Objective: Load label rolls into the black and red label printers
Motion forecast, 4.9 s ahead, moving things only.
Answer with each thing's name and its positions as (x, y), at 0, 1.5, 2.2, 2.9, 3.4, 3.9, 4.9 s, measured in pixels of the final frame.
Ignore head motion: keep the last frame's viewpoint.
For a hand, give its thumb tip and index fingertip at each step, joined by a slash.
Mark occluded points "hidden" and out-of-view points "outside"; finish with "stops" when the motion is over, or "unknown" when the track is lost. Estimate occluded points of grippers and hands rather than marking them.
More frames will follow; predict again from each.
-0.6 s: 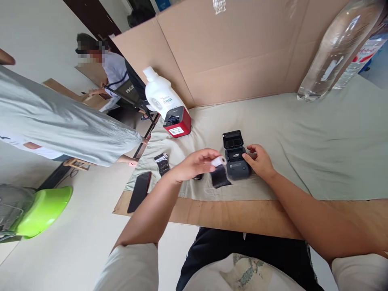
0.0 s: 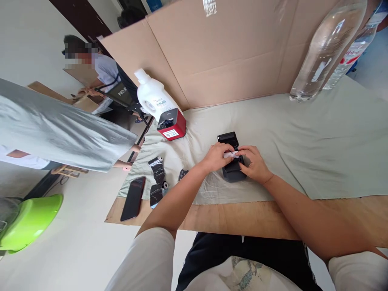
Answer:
black label printer: (232, 164) (231, 166) (273, 115) (302, 110) stops
red label printer: (172, 125) (172, 125) (172, 125) (172, 125) (171, 126) (184, 122) (233, 154)
left hand: (232, 158)/(234, 154) (225, 165)/(228, 155) (243, 178)/(243, 164) (243, 185)/(241, 167) (153, 125)/(155, 125) (169, 126)/(172, 123) (219, 160)/(224, 140)
right hand: (240, 162)/(236, 156) (227, 182)/(225, 156) (269, 125)/(278, 107) (271, 124)/(288, 113) (177, 135)/(183, 122) unknown

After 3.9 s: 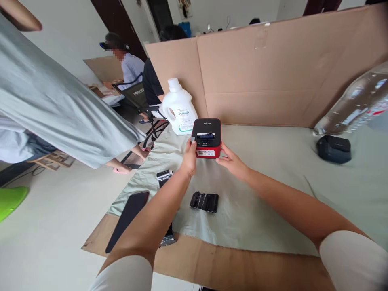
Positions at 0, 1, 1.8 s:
red label printer: (207, 138) (266, 186) (264, 185)
left hand: (194, 141)/(196, 137) (253, 192)/(260, 169) (253, 190)/(248, 162)

